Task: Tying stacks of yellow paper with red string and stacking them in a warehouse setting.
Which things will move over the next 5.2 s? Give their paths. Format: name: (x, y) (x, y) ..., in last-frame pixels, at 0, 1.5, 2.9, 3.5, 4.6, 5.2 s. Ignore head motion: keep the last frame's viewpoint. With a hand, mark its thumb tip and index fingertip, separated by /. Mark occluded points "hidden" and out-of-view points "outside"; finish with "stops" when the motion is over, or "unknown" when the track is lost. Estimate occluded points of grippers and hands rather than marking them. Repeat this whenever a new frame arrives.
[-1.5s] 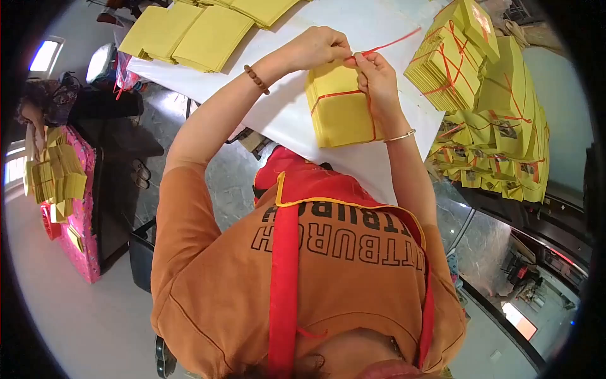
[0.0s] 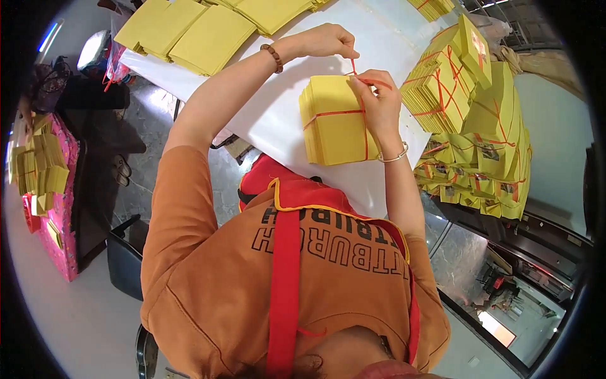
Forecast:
yellow paper bundle tied with red string: (339, 121) (339, 120) (337, 122) (338, 121) (344, 118) (350, 129)
left hand: (358, 55)/(338, 56) (356, 73)/(365, 73) (346, 77)/(348, 82) (343, 75)/(344, 78) (311, 87)/(316, 77) (324, 83)/(327, 81)
right hand: (355, 81)/(358, 79) (349, 83)/(347, 83) (353, 83)/(354, 79) (358, 83)/(356, 82) (372, 127)/(364, 108) (399, 155)/(396, 141)

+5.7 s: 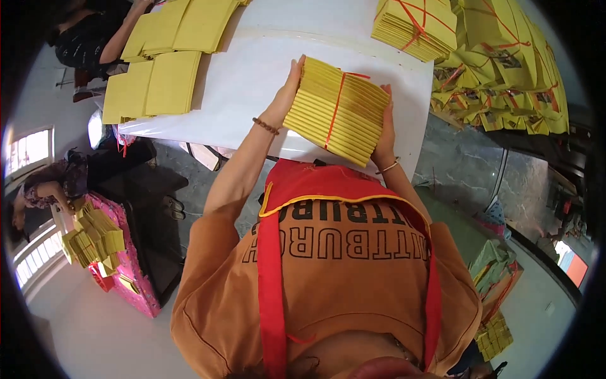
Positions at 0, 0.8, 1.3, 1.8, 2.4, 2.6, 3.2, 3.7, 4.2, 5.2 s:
yellow paper bundle tied with red string: (336, 111) (333, 109) (339, 114) (339, 114) (332, 105) (332, 101) (342, 79) (353, 63) (354, 49) (342, 94)
left hand: (295, 64)/(305, 61) (304, 61)/(283, 35) (335, 92)/(336, 48) (330, 68)/(317, 36) (275, 62)/(288, 62) (277, 76)/(302, 74) (289, 54)/(313, 55) (292, 29)/(324, 37) (277, 31)/(304, 27) (299, 62)/(322, 70)
right hand: (392, 103)/(384, 87) (385, 89)/(382, 74) (359, 90)/(360, 81) (363, 90)/(364, 73) (388, 88)/(375, 76) (386, 93)/(368, 83) (391, 71)/(372, 64) (407, 60)/(386, 50) (418, 60)/(402, 46) (392, 88)/(376, 84)

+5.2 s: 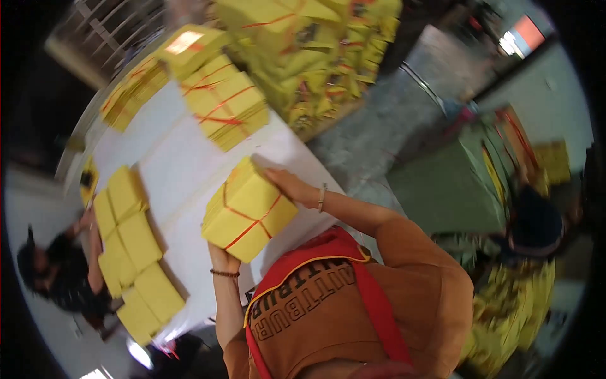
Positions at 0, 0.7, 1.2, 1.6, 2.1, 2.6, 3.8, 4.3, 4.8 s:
yellow paper bundle tied with red string: (248, 210) (255, 180) (198, 58) stops
left hand: (206, 223)/(223, 209) (198, 199)/(221, 178) (148, 60)/(176, 56) (159, 60)/(179, 64) (173, 128)/(193, 121) (223, 246)/(228, 237) (259, 249)/(242, 246) (261, 249)/(245, 244) (218, 144)/(210, 133)
right hand: (266, 173)/(259, 178) (299, 153)/(282, 149) (231, 31)/(230, 49) (228, 30)/(227, 44) (273, 39)/(268, 47) (309, 128)/(301, 131) (296, 171)/(292, 167) (295, 169)/(292, 167) (279, 87)/(278, 81)

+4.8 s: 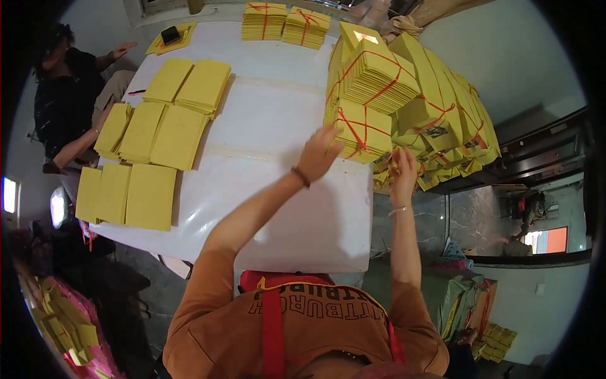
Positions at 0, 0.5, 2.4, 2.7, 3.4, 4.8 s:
yellow paper bundle tied with red string: (379, 78) (380, 79) (333, 177) (333, 178) (284, 193) (404, 239)
yellow paper bundle tied with red string: (363, 132) (363, 132) (363, 132) (350, 131) (329, 165) (408, 270)
yellow paper bundle tied with red string: hidden hidden (355, 94) (357, 96) (368, 141) (411, 293)
left hand: (340, 146)/(338, 131) (346, 60)/(347, 69) (340, 218)/(318, 206) (324, 202)/(311, 203) unknown
right hand: (406, 154)/(404, 147) (418, 82)/(401, 78) (382, 89)/(360, 89) (376, 95)/(364, 99) (377, 128)/(359, 135) (426, 300)/(419, 290)

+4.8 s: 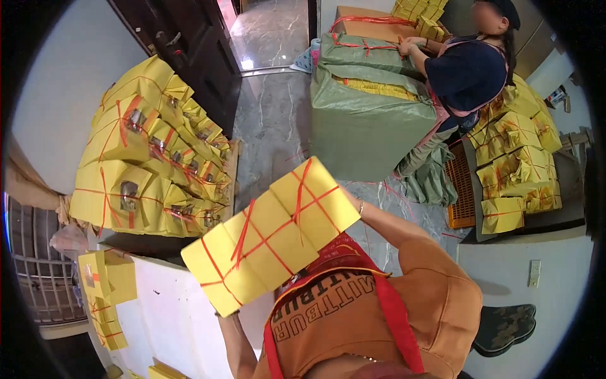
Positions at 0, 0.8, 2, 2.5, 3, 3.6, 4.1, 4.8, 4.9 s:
yellow paper bundle tied with red string: (223, 271) (287, 58) (363, 21) (372, 21) (386, 26) stops
yellow paper bundle tied with red string: (270, 239) (334, 64) (385, 23) stops
yellow paper bundle tied with red string: (314, 201) (379, 74) (408, 28) (413, 27) (413, 27) (413, 27) (413, 27) hidden hidden
right hand: (326, 176)/(312, 184) (395, 61)/(381, 61) (399, 25)/(408, 28) (411, 27)/(417, 35) (368, 46)/(367, 46) (304, 117)/(300, 122) (268, 195)/(263, 197) (138, 245)/(140, 248) (121, 245)/(126, 248)

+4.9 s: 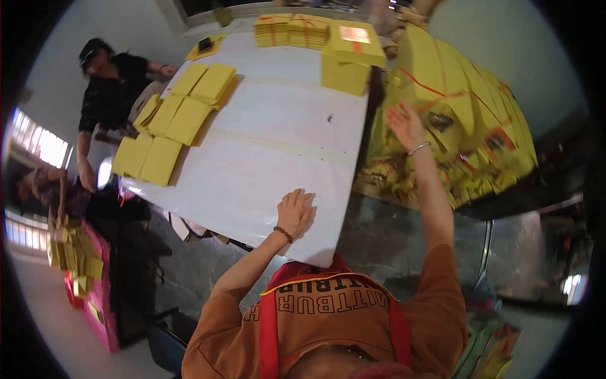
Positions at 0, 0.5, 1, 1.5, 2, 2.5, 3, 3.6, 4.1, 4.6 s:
yellow paper pack with foil square and orange stripe: (356, 42) (356, 42) (362, 42) (316, 54) (286, 175) (275, 188) (266, 197) (266, 197) hidden hidden
right hand: (405, 104)/(396, 103) (391, 45)/(388, 62) (382, 47)/(381, 53) (354, 59)/(349, 58) (310, 200)/(314, 195) (302, 211)/(310, 205) (313, 180)/(321, 173) (223, 292)/(220, 284) outside outside

